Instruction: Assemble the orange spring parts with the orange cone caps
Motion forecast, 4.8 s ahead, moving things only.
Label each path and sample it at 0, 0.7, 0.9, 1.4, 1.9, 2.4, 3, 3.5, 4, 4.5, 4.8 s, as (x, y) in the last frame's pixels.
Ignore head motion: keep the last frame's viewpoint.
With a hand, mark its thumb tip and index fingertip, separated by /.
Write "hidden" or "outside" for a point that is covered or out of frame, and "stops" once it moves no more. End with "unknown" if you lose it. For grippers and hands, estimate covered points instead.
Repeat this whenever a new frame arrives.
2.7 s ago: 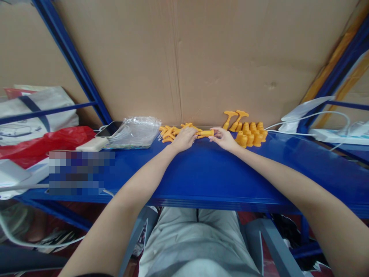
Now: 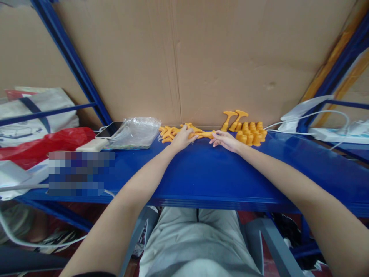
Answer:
left hand: (196, 136)/(194, 135) (197, 135)/(193, 134) (198, 136)/(194, 135) (198, 136)/(193, 135) (198, 136)/(194, 135) (197, 136)/(193, 135) (199, 135)/(193, 134) (198, 136)/(194, 135) (198, 137)/(194, 135) (201, 141)/(199, 138) (199, 134)/(201, 128)
right hand: (209, 133)/(210, 134) (209, 132)/(208, 137) (210, 131)/(211, 137) (210, 135)/(208, 133) (209, 133)/(209, 134) (208, 132)/(209, 135) (210, 128)/(209, 137) (209, 130)/(207, 135) (204, 135)/(205, 132) (203, 141)/(202, 139) (205, 134)/(204, 134)

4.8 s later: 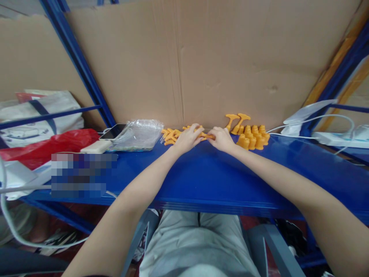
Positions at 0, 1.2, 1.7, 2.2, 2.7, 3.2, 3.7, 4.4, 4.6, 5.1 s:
orange T-handle corkscrew: (202, 135) (221, 119) stops
orange cone cap: (212, 137) (218, 130) stops
orange T-handle corkscrew: hidden (208, 139) (208, 139) (208, 139) (205, 142) (198, 127) (199, 130) (206, 137) (200, 132) (199, 137)
orange cone cap: (241, 141) (241, 141) (241, 141) (237, 142) (233, 144) (221, 144) (216, 143) (213, 146) (213, 143) (217, 141)
left hand: (201, 137)/(203, 131) (197, 140)/(201, 141) (201, 145)/(203, 142) (200, 145)/(203, 142) (198, 144)/(201, 142) (197, 134)/(199, 124) (195, 133)/(200, 133) (202, 142)/(208, 142) (199, 136)/(205, 134) (195, 140)/(200, 138)
right hand: (207, 137)/(206, 137) (220, 125)/(222, 124) unknown

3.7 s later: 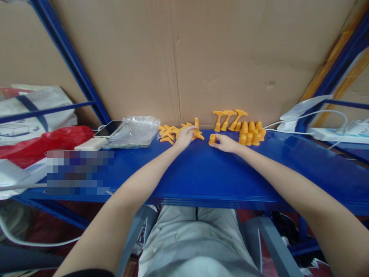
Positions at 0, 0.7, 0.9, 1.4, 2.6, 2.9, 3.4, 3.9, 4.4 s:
orange T-handle corkscrew: (197, 126) (203, 134) (197, 129) (196, 133) stops
left hand: (192, 129)/(197, 129) (199, 138)/(205, 138) (196, 132)/(202, 131) (193, 136)/(197, 134) (198, 138)/(198, 137) (197, 137)/(197, 137) stops
right hand: (209, 144)/(210, 142) (207, 145)/(203, 142) (208, 142)/(203, 138) (212, 142)/(210, 139) (209, 140)/(206, 131) (210, 135)/(212, 133) (211, 134)/(212, 133) (210, 129)/(214, 138) (209, 133)/(212, 134)

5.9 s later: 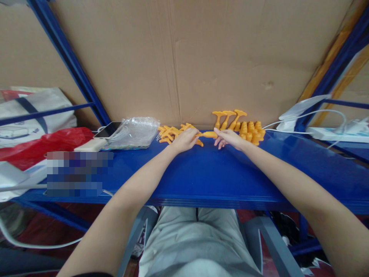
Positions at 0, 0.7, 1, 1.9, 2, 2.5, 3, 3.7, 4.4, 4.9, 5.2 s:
left hand: (197, 137)/(199, 136) (198, 136)/(197, 136) (198, 136)/(197, 137) (198, 137)/(198, 136) (198, 137)/(198, 136) (198, 137)/(198, 137) (203, 137)/(199, 139) stops

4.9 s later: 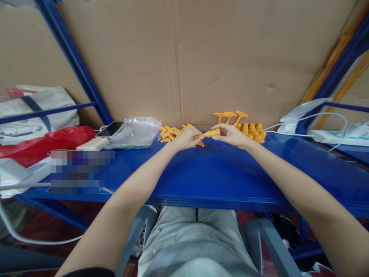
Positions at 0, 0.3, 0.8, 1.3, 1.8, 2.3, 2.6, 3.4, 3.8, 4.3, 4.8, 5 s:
orange T-handle corkscrew: (199, 137) (200, 137) (203, 137) (204, 138) (216, 114) (213, 116) (213, 116) (213, 118) (212, 116) (213, 116) stops
left hand: (203, 137)/(199, 142) (205, 138)/(200, 143) (205, 139)/(201, 141) (202, 138)/(203, 138) (199, 138)/(201, 138) (198, 139)/(200, 140) (199, 140)/(200, 141) (197, 146)/(200, 145) stops
right hand: (210, 138)/(210, 131) (210, 139)/(206, 135) (208, 140)/(207, 138) (204, 139)/(205, 139) (214, 122)/(215, 123) (210, 122)/(212, 126) (210, 122)/(212, 126) (210, 124)/(211, 127) (209, 122)/(210, 125) (211, 122)/(214, 123) stops

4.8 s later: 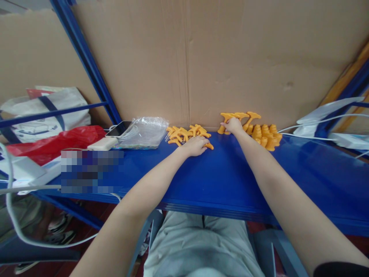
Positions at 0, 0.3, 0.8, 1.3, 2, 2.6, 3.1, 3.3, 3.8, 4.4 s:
orange T-handle corkscrew: hidden hidden hidden hidden hidden (193, 125) (191, 125) (202, 134) (204, 142) (208, 138)
orange cone cap: hidden hidden hidden hidden (252, 145) (241, 146) (231, 145) (222, 147) (224, 141) (223, 138)
left hand: (206, 147)/(209, 147) (206, 147)/(209, 147) (205, 148)/(208, 146) (205, 146)/(209, 146) (200, 142)/(203, 143) (195, 123)/(195, 120) (196, 121)/(197, 121) (200, 131)/(202, 131) (200, 144)/(199, 144) (206, 140)/(205, 137)
right hand: (221, 123)/(222, 126) (221, 122)/(222, 125) (218, 123)/(222, 130) (228, 129)/(229, 133) (245, 135)/(245, 138) (239, 144)/(237, 143) (234, 149)/(230, 147) (225, 150)/(220, 145) (226, 144)/(223, 140) (224, 141)/(222, 137)

